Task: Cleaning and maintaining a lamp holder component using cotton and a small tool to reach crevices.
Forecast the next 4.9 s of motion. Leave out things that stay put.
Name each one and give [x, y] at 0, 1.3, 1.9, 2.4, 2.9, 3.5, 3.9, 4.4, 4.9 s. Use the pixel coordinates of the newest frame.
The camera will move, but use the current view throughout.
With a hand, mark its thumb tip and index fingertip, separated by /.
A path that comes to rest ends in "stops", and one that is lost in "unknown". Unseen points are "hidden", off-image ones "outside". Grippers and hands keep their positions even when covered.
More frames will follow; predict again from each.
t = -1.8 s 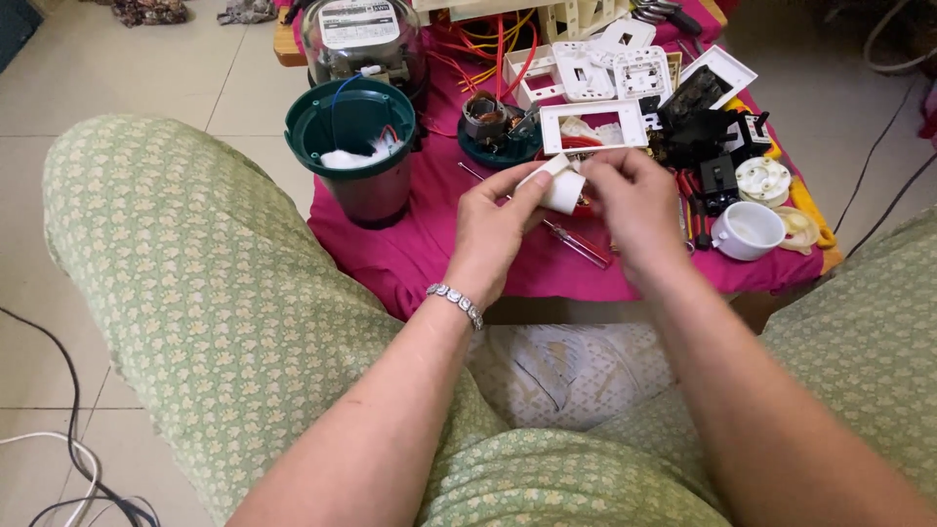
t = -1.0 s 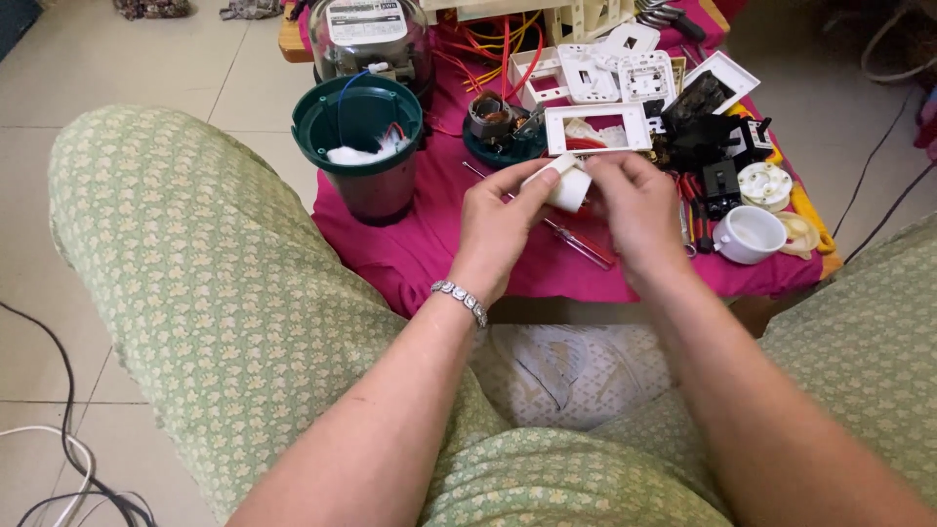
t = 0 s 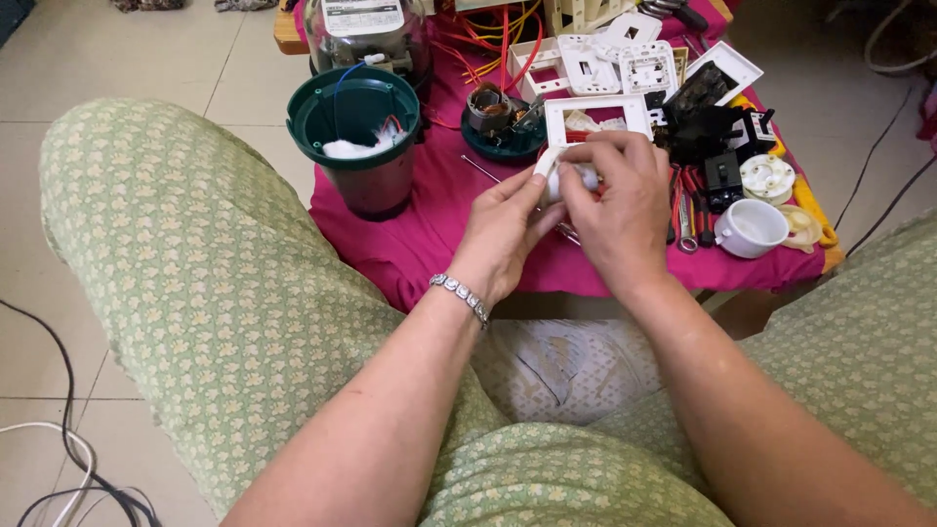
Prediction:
white plastic lamp holder: [561, 176] [553, 184] [532, 167] [530, 152] stops
left hand: [541, 172]/[544, 166] [533, 179]/[541, 184] [512, 165]/[525, 172] [494, 151]/[509, 159] [499, 147]/[513, 159] [500, 157]/[510, 164] [496, 154]/[509, 160] [523, 159]/[533, 165] [524, 165]/[530, 169]
right hand: [565, 170]/[564, 161] [555, 162]/[563, 164] [534, 185]/[537, 182] [549, 182]/[553, 178] [561, 173]/[565, 170] [520, 189]/[526, 180] [525, 185]/[527, 179] [532, 161]/[538, 153] [534, 168]/[540, 163]

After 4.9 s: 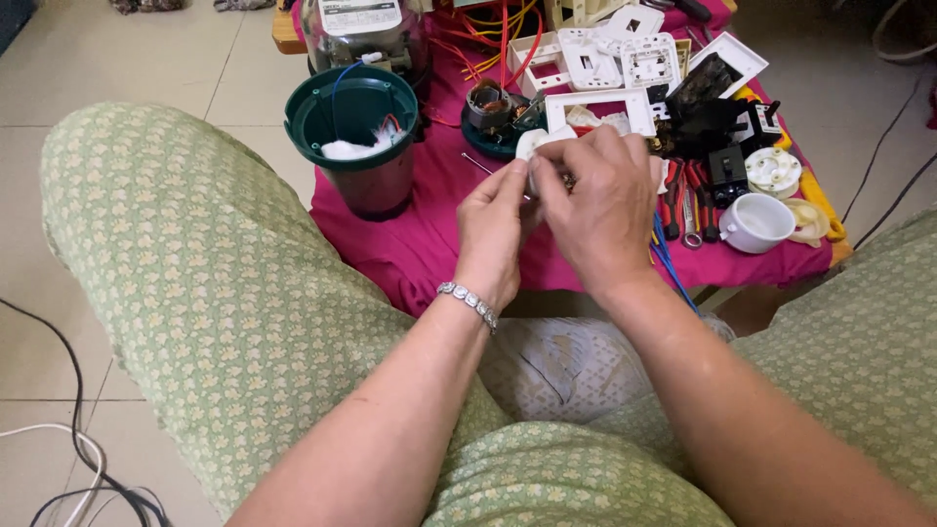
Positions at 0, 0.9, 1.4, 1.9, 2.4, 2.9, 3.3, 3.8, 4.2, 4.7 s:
white plastic lamp holder: [536, 146] [530, 143] [515, 140] [531, 144] [530, 147] [534, 146] [530, 165] [533, 165] [542, 172] [542, 177]
left hand: [524, 161]/[531, 165] [492, 144]/[508, 156] [469, 145]/[500, 161] [483, 134]/[520, 158] [504, 147]/[523, 162] [515, 151]/[529, 161] [503, 144]/[516, 167] [527, 146]/[525, 155] [527, 152]/[532, 159] [526, 158]/[531, 164]
right hand: [535, 164]/[540, 159] [562, 164]/[563, 157] [557, 171]/[554, 164] [560, 173]/[557, 165] [558, 175]/[558, 168] [562, 167]/[577, 157] [554, 157]/[550, 142] [551, 171]/[552, 153] stops

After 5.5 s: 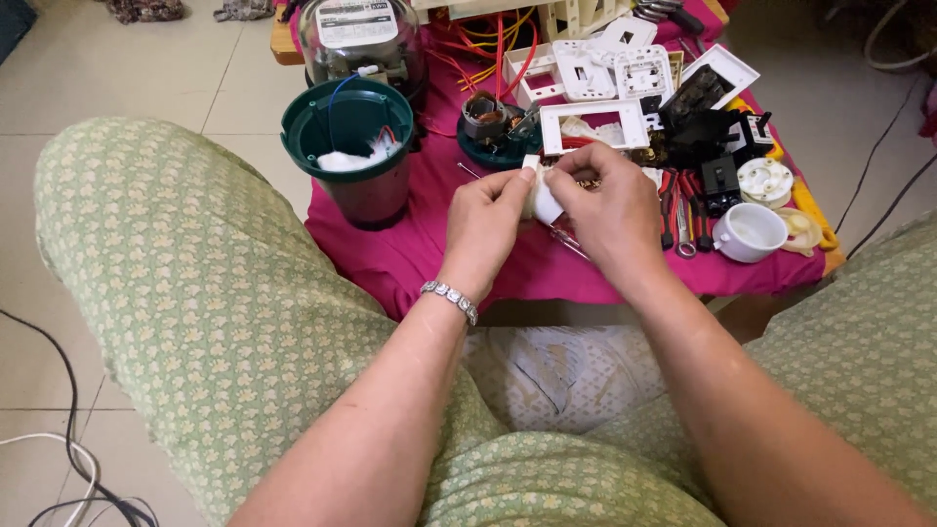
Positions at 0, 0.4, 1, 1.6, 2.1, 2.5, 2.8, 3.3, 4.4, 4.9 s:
small cotton wad: [543, 174] hidden hidden hidden [547, 187] [548, 187] [554, 175] hidden [556, 157] [561, 156]
right hand: [551, 182]/[557, 178] [555, 186]/[561, 182] [543, 199]/[555, 192] [541, 200]/[537, 186] [541, 199]/[551, 189] [545, 201]/[552, 190] [561, 187]/[559, 177] [548, 191]/[543, 178] [566, 165]/[566, 164] [565, 164]/[569, 155]

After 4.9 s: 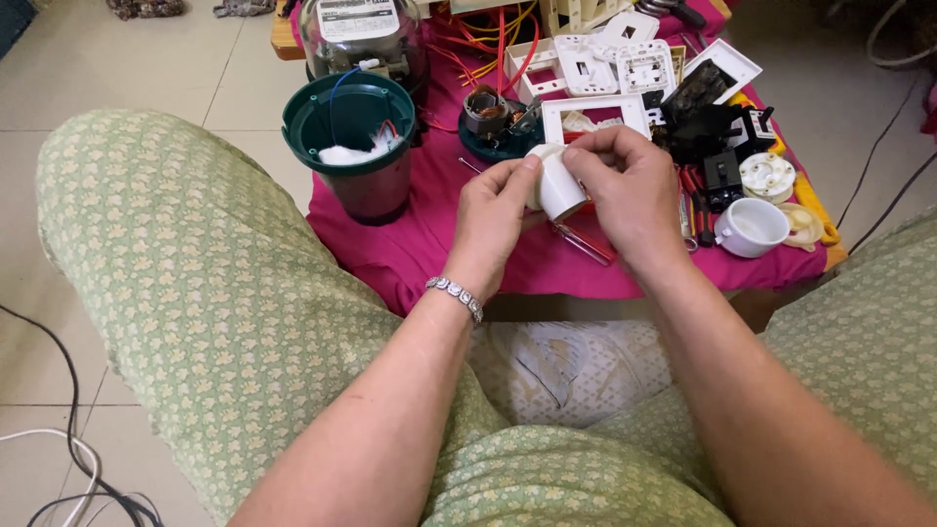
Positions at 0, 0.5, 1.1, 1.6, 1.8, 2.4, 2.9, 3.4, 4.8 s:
white plastic lamp holder: [555, 181] [549, 174] [536, 165] [536, 167] [536, 166] [544, 173] [549, 175] [555, 173] [542, 171]
left hand: [535, 158]/[546, 166] [522, 149]/[535, 161] [501, 144]/[507, 148] [505, 145]/[517, 152] [503, 146]/[518, 153] [521, 155]/[529, 160] [526, 155]/[536, 159] [528, 151]/[540, 159] [526, 153]/[531, 160]
right hand: [567, 159]/[571, 150] [571, 159]/[578, 157] [561, 172]/[566, 170] [566, 175]/[568, 183] [567, 176]/[569, 183] [559, 169]/[559, 160] [569, 153]/[578, 163] [569, 151]/[576, 154] [564, 162]/[564, 156]

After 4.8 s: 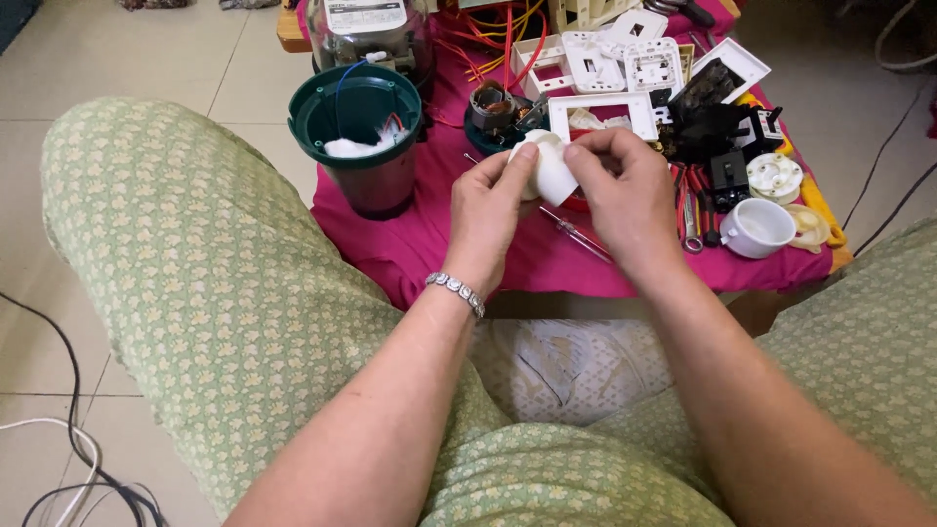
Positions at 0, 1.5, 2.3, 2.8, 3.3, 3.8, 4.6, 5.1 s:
white plastic lamp holder: [549, 167] [535, 147] [557, 151] [530, 146] [569, 153] [536, 154] [564, 168] [584, 166]
small cotton wad: hidden hidden hidden hidden [578, 120] [575, 127] [569, 138] [591, 134]
left hand: [533, 147]/[537, 156] [515, 135]/[523, 138] [539, 136]/[542, 139] [519, 132]/[525, 143] [544, 145]/[549, 141] [524, 136]/[534, 149] [544, 158]/[551, 157] [571, 160]/[574, 151]
right hand: [571, 158]/[571, 152] [561, 151]/[564, 145] [592, 134]/[591, 136] [535, 170]/[534, 153] [580, 133]/[584, 123] [544, 174]/[544, 158] [573, 149]/[571, 139] [603, 135]/[602, 143]

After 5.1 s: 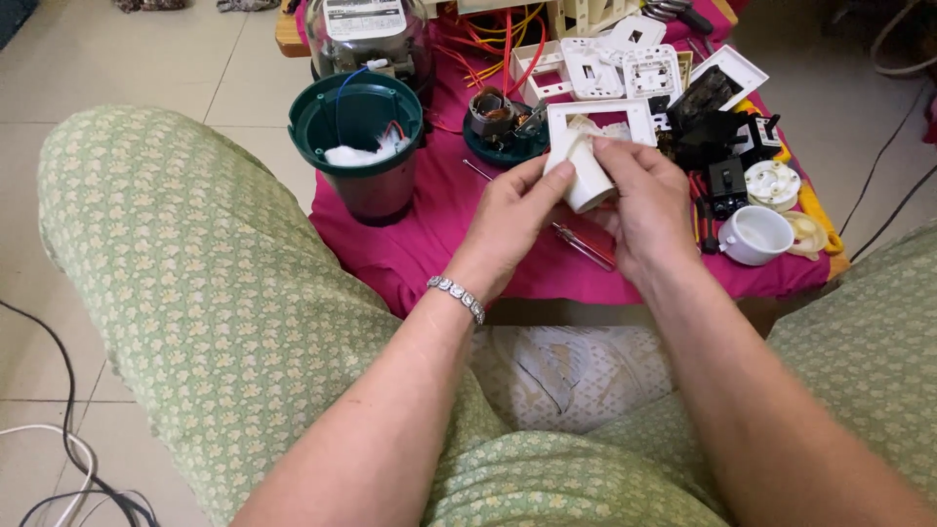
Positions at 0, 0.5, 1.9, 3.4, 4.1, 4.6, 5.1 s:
white plastic lamp holder: [581, 170] [545, 160] [545, 167] [568, 164] [541, 164] [554, 172] [539, 168]
left hand: [569, 164]/[571, 155] [539, 149]/[543, 145] [538, 156]/[538, 153] [549, 171]/[549, 148] [524, 164]/[529, 147] [537, 164]/[541, 149] [524, 161]/[527, 150]
right hand: [600, 139]/[600, 146] [549, 174]/[555, 160] [550, 179]/[557, 171] [590, 137]/[595, 142] [547, 175]/[548, 159] [571, 159]/[571, 152] [551, 177]/[550, 167]

